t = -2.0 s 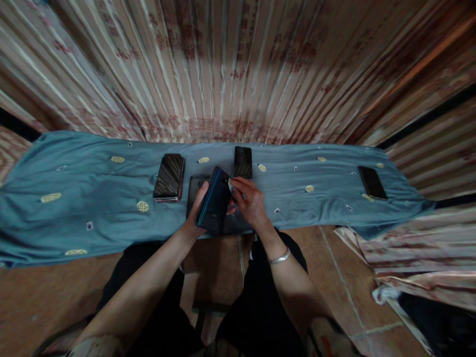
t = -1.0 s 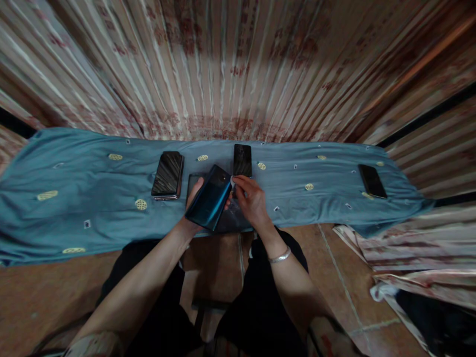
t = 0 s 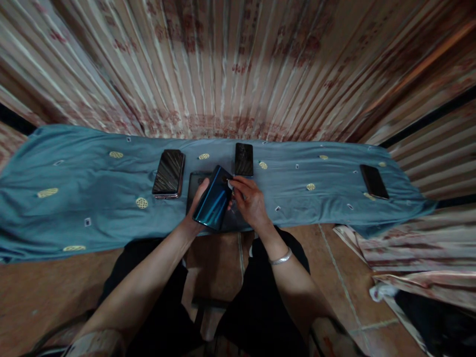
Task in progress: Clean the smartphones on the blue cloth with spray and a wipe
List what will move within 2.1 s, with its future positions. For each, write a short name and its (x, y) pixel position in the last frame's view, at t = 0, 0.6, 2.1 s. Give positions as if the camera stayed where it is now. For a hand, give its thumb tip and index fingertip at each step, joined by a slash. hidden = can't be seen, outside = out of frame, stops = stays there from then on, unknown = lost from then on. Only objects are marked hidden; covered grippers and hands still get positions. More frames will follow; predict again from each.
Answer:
left hand: (204, 180)/(226, 183) (212, 181)/(227, 182) (215, 186)/(230, 188)

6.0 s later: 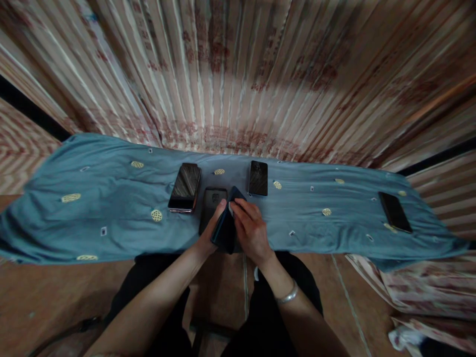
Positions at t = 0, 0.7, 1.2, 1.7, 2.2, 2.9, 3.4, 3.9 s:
glossy blue smartphone: (227, 220) (222, 217) (223, 214) (221, 212) (221, 212) (218, 211) (218, 208) (211, 204)
small white wipe: (231, 207) (226, 205) (227, 204) (228, 204) (229, 204) (230, 205) (231, 204) (222, 214)
left hand: (223, 203)/(236, 199) (217, 205)/(220, 204) (220, 198)/(226, 201) (217, 198)/(222, 198) (215, 194)/(224, 203) (208, 193)/(218, 202) (207, 193)/(221, 200) (198, 190)/(220, 193)
right hand: (237, 215)/(226, 202) (232, 212)/(222, 199) (233, 211)/(223, 199) (233, 210)/(223, 198) (234, 209)/(225, 200) (235, 209)/(225, 200) (235, 209)/(226, 200) (229, 221)/(218, 211)

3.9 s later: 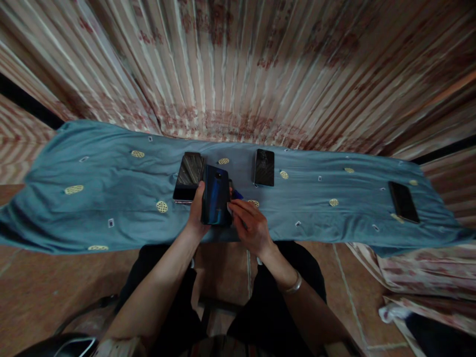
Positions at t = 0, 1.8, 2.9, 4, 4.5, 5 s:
glossy blue smartphone: (216, 195) (227, 201) (234, 206) (231, 199) (229, 197) (226, 196)
small white wipe: (228, 206) (231, 206) (236, 200) (222, 220) (216, 222) (216, 222)
left hand: (203, 181)/(225, 184) (219, 185)/(233, 190) (230, 195)/(235, 191) (222, 190)/(231, 190) unknown
right hand: (235, 213)/(224, 203) (236, 211)/(224, 202) (242, 207)/(232, 197) (232, 224)/(216, 218) (222, 231)/(213, 223) (221, 230)/(212, 221)

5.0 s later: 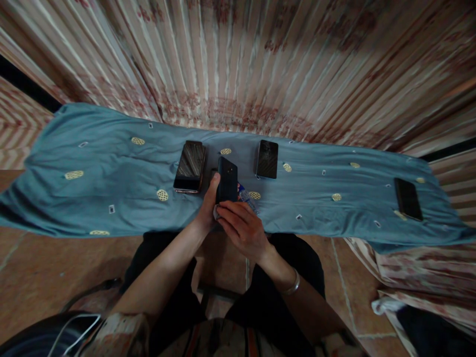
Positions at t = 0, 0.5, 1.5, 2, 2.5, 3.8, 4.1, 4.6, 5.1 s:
glossy blue smartphone: (227, 186) (221, 184) (222, 186) (224, 185) (228, 191) (235, 203) (234, 203) (232, 199) (229, 198)
small white wipe: (216, 211) (222, 210) (224, 209) (217, 214) (226, 199) (250, 187) (252, 187) (246, 190) (241, 193)
left hand: (216, 172)/(234, 180) (208, 167)/(228, 176) (207, 169)/(229, 176) (211, 169)/(234, 183) (223, 177)/(231, 175) (237, 185)/(237, 180) (234, 183)/(236, 179) (231, 179)/(235, 176) (228, 179)/(234, 178)
right hand: (221, 220)/(212, 210) (226, 217)/(217, 207) (227, 215)/(218, 206) (222, 215)/(212, 202) (233, 204)/(222, 189) (253, 179)/(248, 174) (250, 179)/(244, 179) (245, 182)/(239, 183) (240, 185)/(235, 186)

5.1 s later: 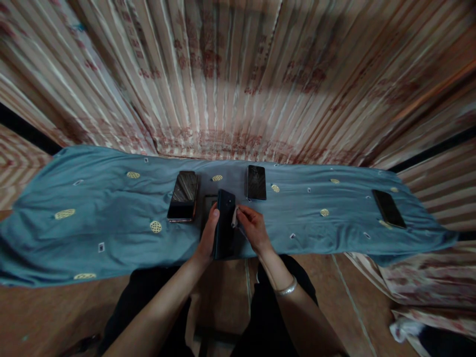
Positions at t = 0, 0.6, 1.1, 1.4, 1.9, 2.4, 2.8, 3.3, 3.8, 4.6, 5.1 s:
glossy blue smartphone: (224, 224) (221, 225) (216, 217) (209, 214) (210, 213) (213, 212) (220, 212) (230, 221) (235, 229) (242, 239) (232, 235)
small white wipe: (235, 217) (234, 224) (229, 234) (225, 245) (224, 248) (221, 250) (223, 245) (226, 235) (232, 220) (245, 210) (243, 209)
left hand: (221, 205)/(227, 203) (220, 204)/(230, 207) (209, 196)/(216, 192) (202, 196)/(212, 192) (199, 195)/(211, 193) (209, 195)/(208, 194) (220, 201)/(207, 192) (228, 210)/(219, 196) (238, 218)/(227, 202) (256, 241)/(241, 207) (231, 215)/(241, 208)
right hand: (233, 210)/(229, 211) (231, 215)/(228, 219) (226, 226)/(221, 229) (221, 237)/(216, 241) (226, 240)/(219, 232) (224, 245)/(215, 235) (225, 236)/(220, 227) (230, 225)/(225, 217) (234, 219)/(231, 211) (248, 202)/(244, 197) (246, 202)/(243, 196)

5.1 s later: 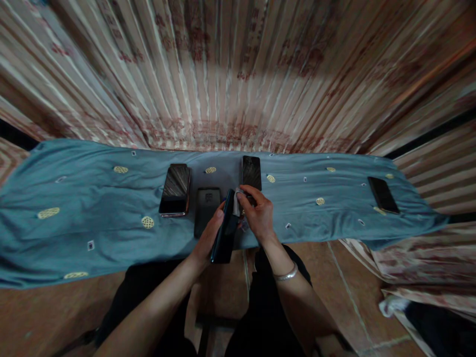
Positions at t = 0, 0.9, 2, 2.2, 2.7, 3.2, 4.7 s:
glossy blue smartphone: (225, 228) (213, 213) (213, 215) (220, 224) (218, 224) (214, 219) (212, 210)
small white wipe: (237, 201) (208, 230) (213, 228) (219, 213) (228, 201) (224, 202) (222, 211)
left hand: (223, 208)/(234, 201) (205, 195)/(219, 195) (205, 196)/(218, 193) (216, 203)/(220, 194) (214, 204)/(218, 193) (209, 197)/(216, 198) (205, 192)/(218, 189)
right hand: (239, 194)/(237, 188) (214, 231)/(202, 223) (219, 228)/(206, 213) (224, 214)/(215, 197) (232, 200)/(223, 186) (230, 207)/(219, 194) (226, 218)/(216, 203)

